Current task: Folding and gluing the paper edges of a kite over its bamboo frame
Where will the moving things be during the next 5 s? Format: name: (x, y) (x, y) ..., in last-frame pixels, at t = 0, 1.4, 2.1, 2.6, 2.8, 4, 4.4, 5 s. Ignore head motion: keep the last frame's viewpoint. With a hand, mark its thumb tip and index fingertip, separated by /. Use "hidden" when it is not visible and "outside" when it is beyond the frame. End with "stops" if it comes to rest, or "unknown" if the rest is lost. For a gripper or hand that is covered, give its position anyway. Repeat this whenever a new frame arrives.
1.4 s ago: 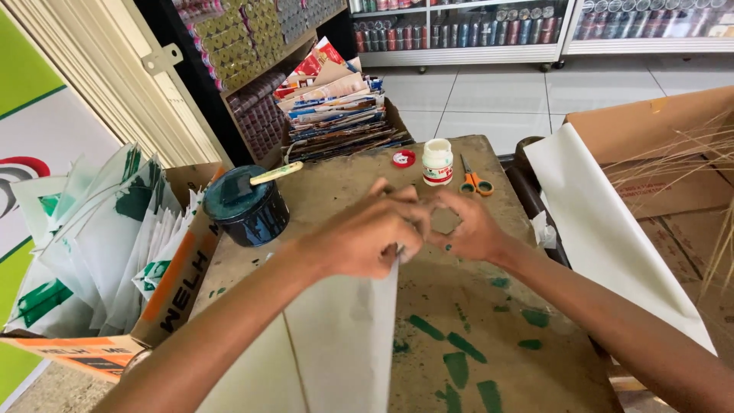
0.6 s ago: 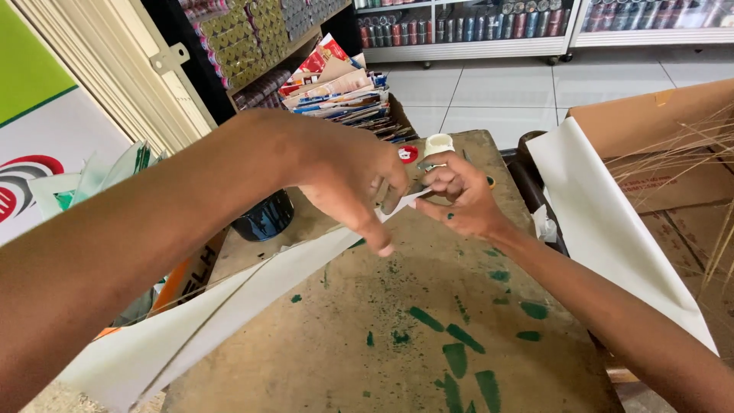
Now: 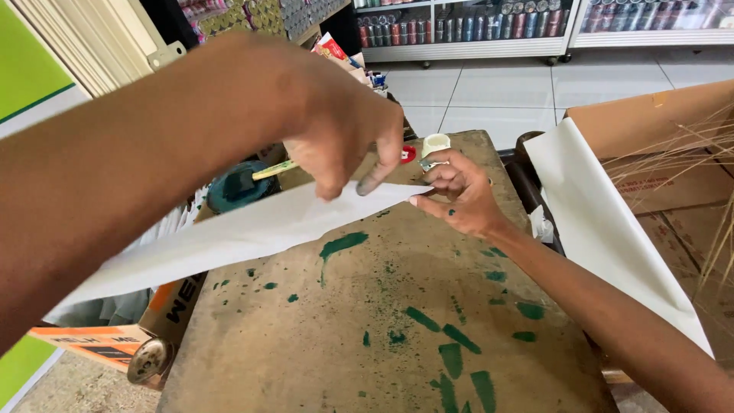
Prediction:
white paper kite with bamboo frame: (247, 235) (244, 120) (325, 140) (328, 144) (335, 146) (333, 140) (335, 136) (343, 146)
left hand: (321, 191)/(352, 200) (329, 131)/(349, 143) (402, 174)/(423, 128) (340, 195)/(366, 189) (344, 199)/(363, 195) (329, 227)/(335, 220) (331, 223)/(335, 217) (323, 236)/(326, 233)
right hand: (412, 202)/(419, 164) (417, 213)/(413, 188) (417, 235)/(412, 211) (397, 215)/(400, 152) (414, 238)/(424, 181) (429, 240)/(422, 206) (433, 230)/(426, 196) (437, 237)/(442, 190)

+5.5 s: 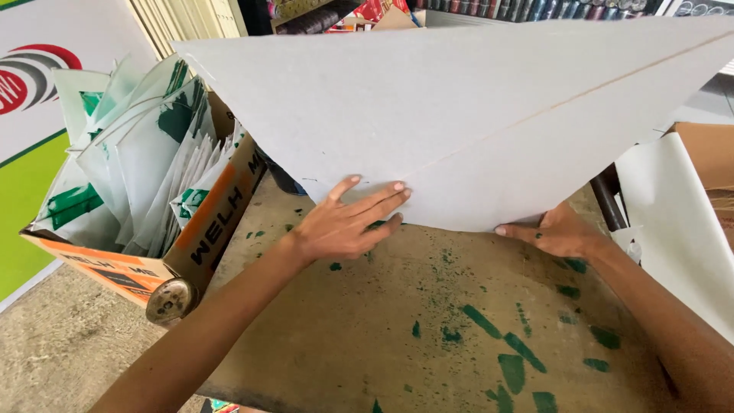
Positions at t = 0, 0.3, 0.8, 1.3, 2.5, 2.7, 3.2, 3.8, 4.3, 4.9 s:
white paper kite with bamboo frame: (442, 120) (438, 124) (441, 128) (437, 130) (428, 130) (426, 133) (426, 132) (421, 131) (418, 133) (413, 143)
left hand: (383, 223)/(400, 220) (384, 240)/(394, 230) (390, 259)/(405, 236) (387, 267)/(408, 241) (428, 267)/(461, 208) (427, 270)/(462, 210) (421, 275)/(465, 211) (416, 277)/(461, 218) (409, 284)/(456, 226) (402, 294)/(449, 233)
right hand: (499, 236)/(522, 206) (499, 244)/(537, 247) (506, 252)/(505, 224) (519, 265)/(509, 228) (534, 68)/(513, 42) (526, 76)/(506, 47) (537, 49)/(520, 36) (519, 52)/(514, 39) (511, 67)/(510, 57) (495, 63)/(482, 85)

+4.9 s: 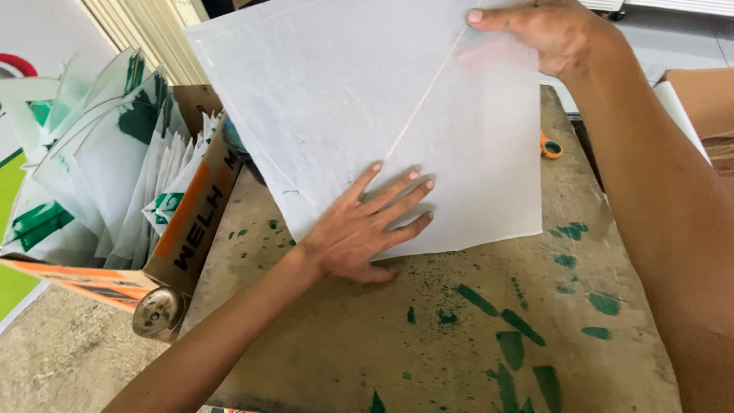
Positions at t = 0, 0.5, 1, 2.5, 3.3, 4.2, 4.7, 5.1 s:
white paper kite with bamboo frame: (390, 120) (396, 126) (403, 148) (435, 209) (466, 183) (470, 212) (473, 221) (464, 228)
left hand: (394, 280)/(436, 213) (387, 292)/(424, 227) (388, 303)/(422, 241) (395, 352)/(434, 290) (426, 319)/(459, 259) (411, 342)/(447, 278) (407, 351)/(448, 284) (404, 357)/(442, 288)
right hand: (470, 22)/(459, 48) (457, 26)/(463, 25) (470, 58)/(474, 49) (511, 125)/(521, 128) (555, 90)/(550, 79) (551, 129)/(549, 123) (553, 136)/(555, 135) (541, 143)/(539, 138)

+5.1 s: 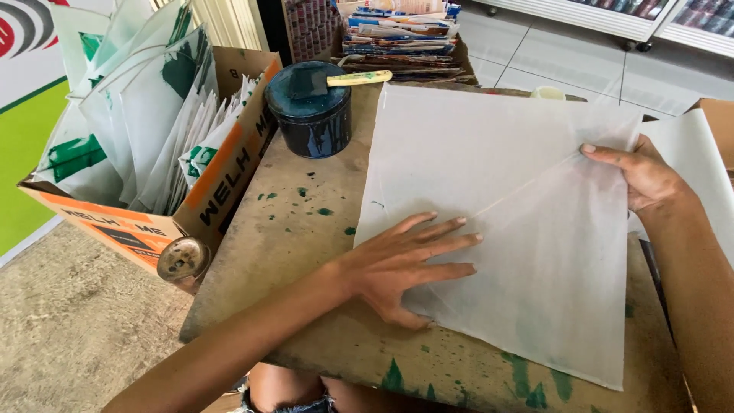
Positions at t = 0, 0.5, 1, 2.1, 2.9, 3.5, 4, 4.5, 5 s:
white paper kite with bamboo frame: (499, 218) (478, 224) (469, 224) (464, 234) (467, 236) (471, 230) stops
left hand: (432, 329)/(477, 269) (422, 337)/(464, 275) (420, 336)/(459, 290) (422, 343)/(454, 303) (426, 337)/(437, 320) (446, 336)/(451, 324) (443, 328)/(448, 326) (452, 311)/(445, 324) (464, 302)/(454, 321)
right hand: (581, 148)/(579, 144) (552, 154)/(545, 143) (536, 139)/(530, 133) (550, 136)/(551, 136) (491, 295)/(486, 281) (491, 361)/(485, 334) (492, 343)/(487, 336) (490, 339)/(489, 330) (495, 333)/(493, 326)

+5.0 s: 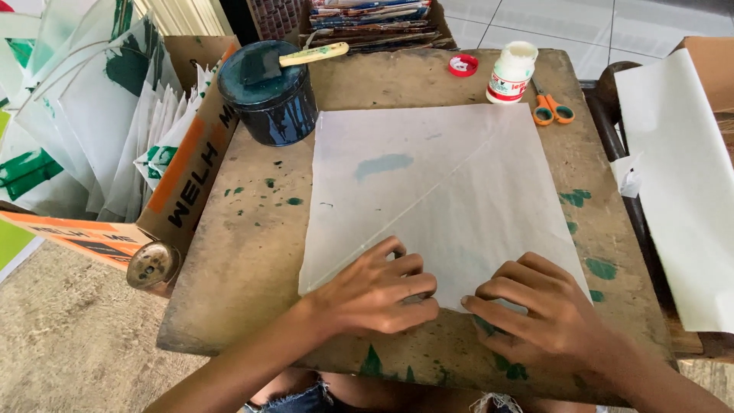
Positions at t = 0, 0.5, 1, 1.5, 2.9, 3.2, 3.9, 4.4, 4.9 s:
left hand: (434, 285)/(424, 306) (429, 283)/(419, 308) (434, 304)/(422, 317) (435, 305)/(422, 320) (438, 297)/(439, 315) (446, 297)/(437, 315) (442, 289)/(438, 311) stops

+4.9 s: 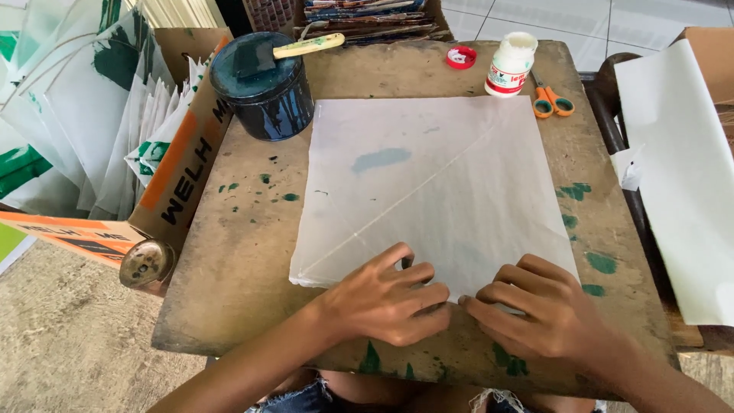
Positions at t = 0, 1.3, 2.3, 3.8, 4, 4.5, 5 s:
left hand: (439, 290)/(436, 310) (392, 294)/(403, 284) (381, 270)/(394, 286) (380, 275)/(384, 284) (359, 266)/(365, 282) (354, 300)/(353, 277) (348, 269)/(350, 277)
right hand: (468, 306)/(469, 307) (473, 303)/(464, 298) (418, 293)/(416, 292) (425, 284)/(414, 290) stops

